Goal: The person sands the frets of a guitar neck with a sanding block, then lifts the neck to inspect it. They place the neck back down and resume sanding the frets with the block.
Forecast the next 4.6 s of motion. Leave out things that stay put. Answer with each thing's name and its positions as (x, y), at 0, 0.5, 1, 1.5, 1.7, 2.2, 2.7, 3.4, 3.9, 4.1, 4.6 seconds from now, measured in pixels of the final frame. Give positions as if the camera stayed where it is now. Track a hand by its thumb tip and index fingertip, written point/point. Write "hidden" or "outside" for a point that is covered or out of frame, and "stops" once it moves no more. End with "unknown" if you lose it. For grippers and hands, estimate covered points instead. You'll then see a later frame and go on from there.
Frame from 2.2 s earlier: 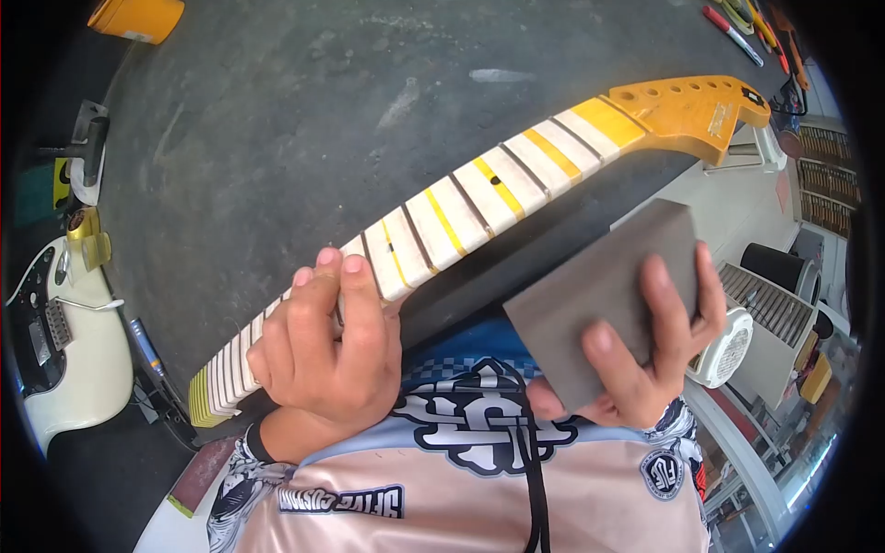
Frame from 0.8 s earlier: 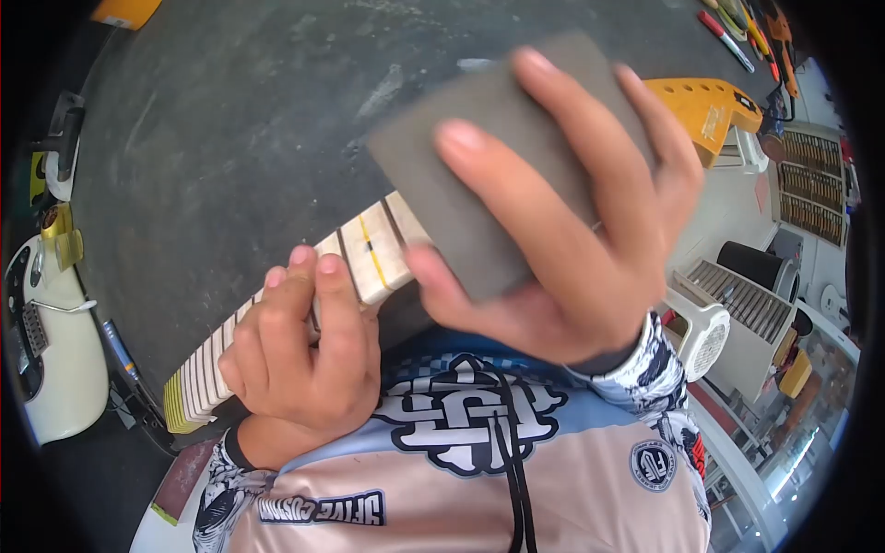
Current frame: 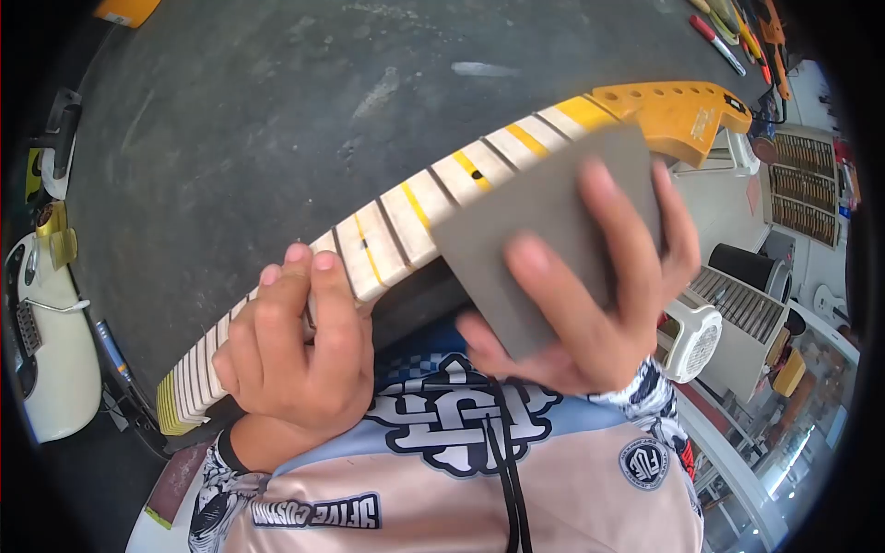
taped guitar neck with yellow headstock: (380, 239) (370, 241) (350, 271) (381, 229) (389, 228) (385, 236) (401, 236) (388, 241) (384, 243) stops
gray sanding block: (550, 235) (641, 302) (698, 114) (573, 363) (499, 345) (429, 289) (490, 346) (463, 338) (409, 281) (415, 281) (387, 266)
left hand: (358, 276)/(321, 240) (353, 278)/(323, 247) (290, 340)/(235, 307) (269, 339)/(227, 317) (271, 344)/(231, 313) (274, 340)/(228, 306) (273, 342)/(231, 302) (276, 337)/(230, 304) stops
right hand: (463, 320)/(510, 232) (586, 431)/(721, 229) (780, 262)/(730, 43) (506, 421)/(626, 346) (431, 419)/(459, 365) (356, 379)/(381, 288) (411, 440)/(443, 363) (395, 410)/(421, 355) (355, 357)/(367, 264) (363, 356)/(376, 266) (341, 340)/(347, 242)

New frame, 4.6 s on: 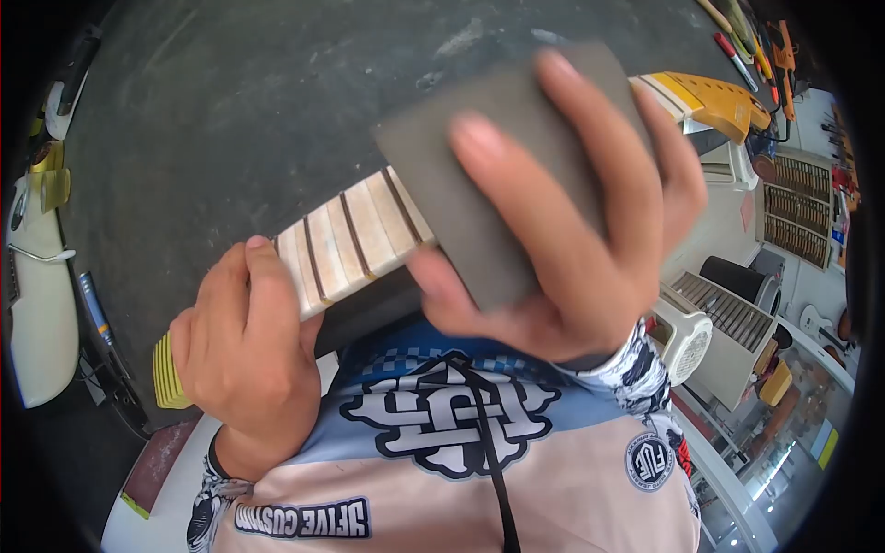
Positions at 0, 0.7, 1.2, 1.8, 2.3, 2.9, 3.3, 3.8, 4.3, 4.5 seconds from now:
gray sanding block: (512, 171) (574, 287) (569, 261) (513, 176) (552, 247) (509, 176) (552, 235) (579, 268) (550, 234) (503, 146)
right hand: (423, 268)/(478, 136) (497, 376)/(549, 280) (478, 401)/(554, 284) (442, 298)/(509, 170) (460, 312)/(515, 207) (467, 242)/(495, 152) (469, 320)/(535, 214) (490, 366)/(563, 261) (447, 314)/(518, 197) (435, 254)/(500, 134)

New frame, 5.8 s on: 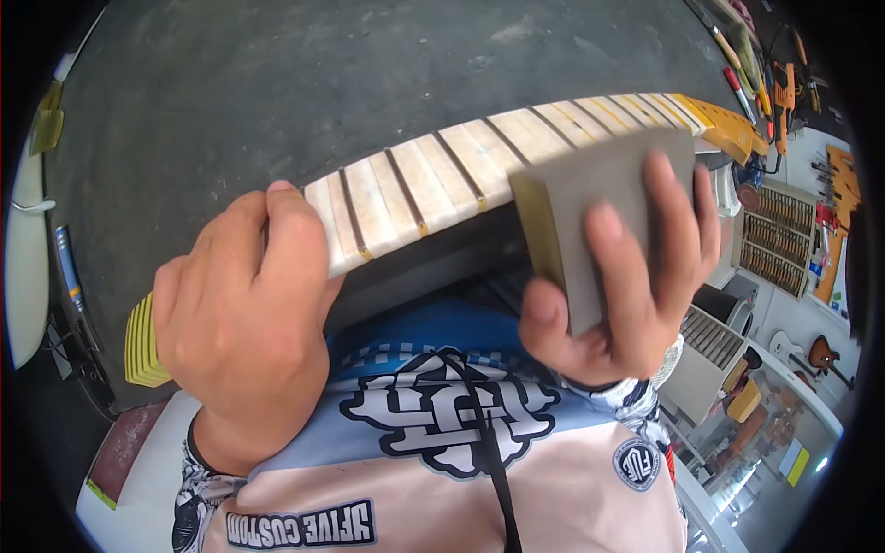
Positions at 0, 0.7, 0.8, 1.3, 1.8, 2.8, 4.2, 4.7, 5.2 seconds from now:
taped guitar neck with yellow headstock: (477, 166) (483, 163) (481, 162) (491, 164) (510, 147) (502, 154) (479, 154) (473, 154) (469, 160)
gray sanding block: (603, 224) (612, 244) (594, 199) (571, 111) (616, 259) (611, 259) (615, 258) (586, 148) (578, 129)
left hand: (311, 252)/(288, 190) (314, 256)/(289, 191) (313, 255)/(289, 190) (316, 251)/(295, 187) (325, 249)/(286, 186) (338, 242)/(283, 185) (328, 244)/(284, 187) (344, 240)/(283, 188) (347, 240)/(285, 189)
right hand: (529, 274)/(581, 179) (533, 293)/(596, 195) (514, 241)/(571, 141) (505, 200)/(555, 104) (520, 394)/(604, 285) (522, 355)/(591, 246) (528, 337)/(608, 240) (500, 233)/(578, 134) (510, 274)/(593, 166)

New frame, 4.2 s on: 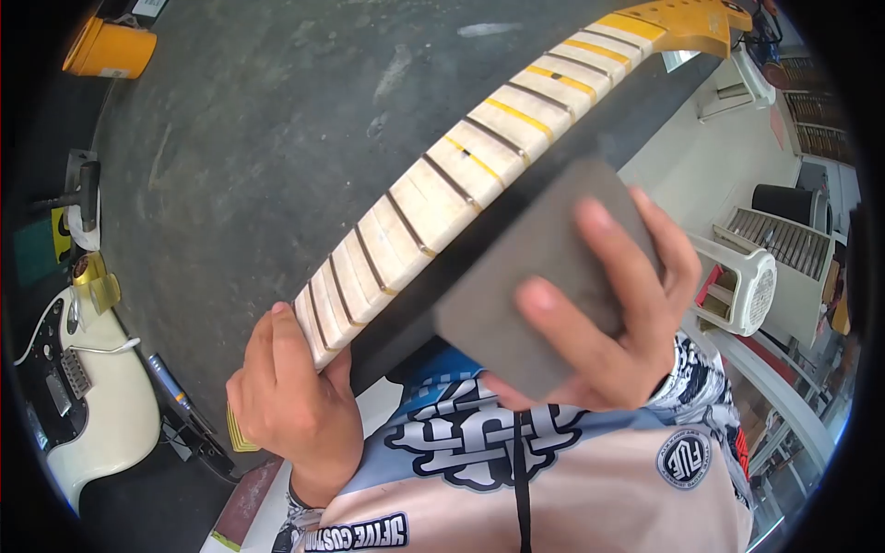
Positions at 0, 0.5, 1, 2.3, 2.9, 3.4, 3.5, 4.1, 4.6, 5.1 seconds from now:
taped guitar neck with yellow headstock: (431, 198) (422, 204) (416, 214) (430, 198) (434, 200) (434, 197) (433, 195) (436, 197) (428, 188) (429, 192)
gray sanding block: (550, 279) (456, 187) (425, 183) (588, 308) (514, 252) (591, 307) (558, 290) (512, 258) (581, 295) (488, 223)
right hand: (478, 379)/(513, 276) (423, 296)/(401, 207) (433, 334)/(443, 221) (504, 411)/(548, 322) (442, 329)/(437, 239) (508, 430)/(542, 336) (482, 419)/(505, 322) (443, 335)/(434, 250) (514, 425)/(545, 318) (421, 353)/(430, 220)

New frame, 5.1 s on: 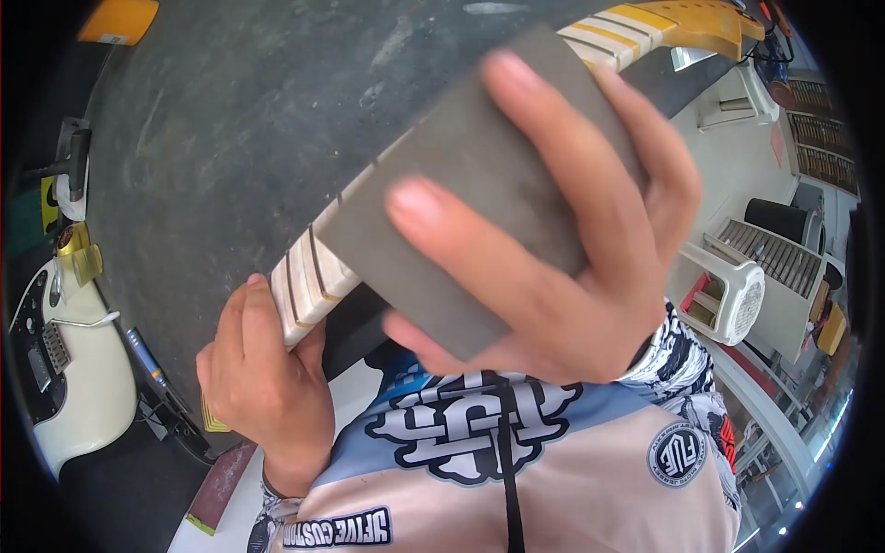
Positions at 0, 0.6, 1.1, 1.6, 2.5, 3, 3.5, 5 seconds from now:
taped guitar neck with yellow headstock: (420, 169) (415, 181) (402, 186) (403, 193) (415, 165) (385, 177) (379, 195) (353, 239)
gray sanding block: (484, 194) (512, 250) (508, 244) (433, 191) (438, 136) (601, 321) (549, 274) (313, 257)
left hand: (314, 298)/(259, 276) (310, 307)/(260, 276) (310, 311)/(261, 274) (313, 304)/(262, 277) (315, 299)/(261, 280) (325, 279)/(275, 282) (314, 298)/(257, 270) (305, 329)/(239, 295)
right hand: (401, 333)/(421, 184) (452, 333)/(460, 224) (459, 331)/(469, 227) (400, 273)/(384, 157) (399, 287)/(408, 161) (532, 423)/(607, 313) (502, 374)/(577, 188) (320, 325)/(277, 246)

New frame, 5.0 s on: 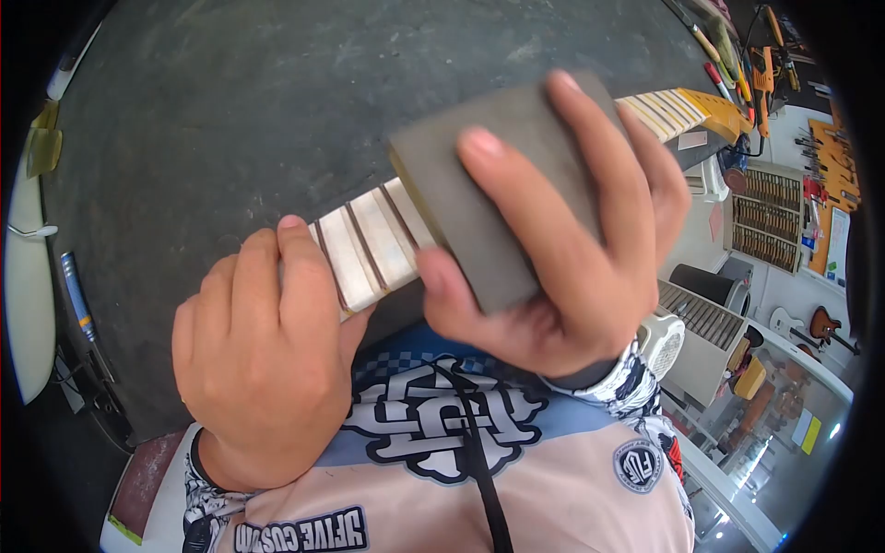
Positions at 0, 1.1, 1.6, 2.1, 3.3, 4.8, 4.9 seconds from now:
gray sanding block: (509, 187) (526, 228) (502, 179) (550, 272) (577, 339) (512, 205) (505, 195)
right hand: (441, 268)/(488, 160) (429, 311)/(487, 189) (439, 262)/(483, 157) (474, 307)/(523, 228) (499, 405)/(553, 333) (445, 265)/(493, 182) (448, 265)/(495, 183)

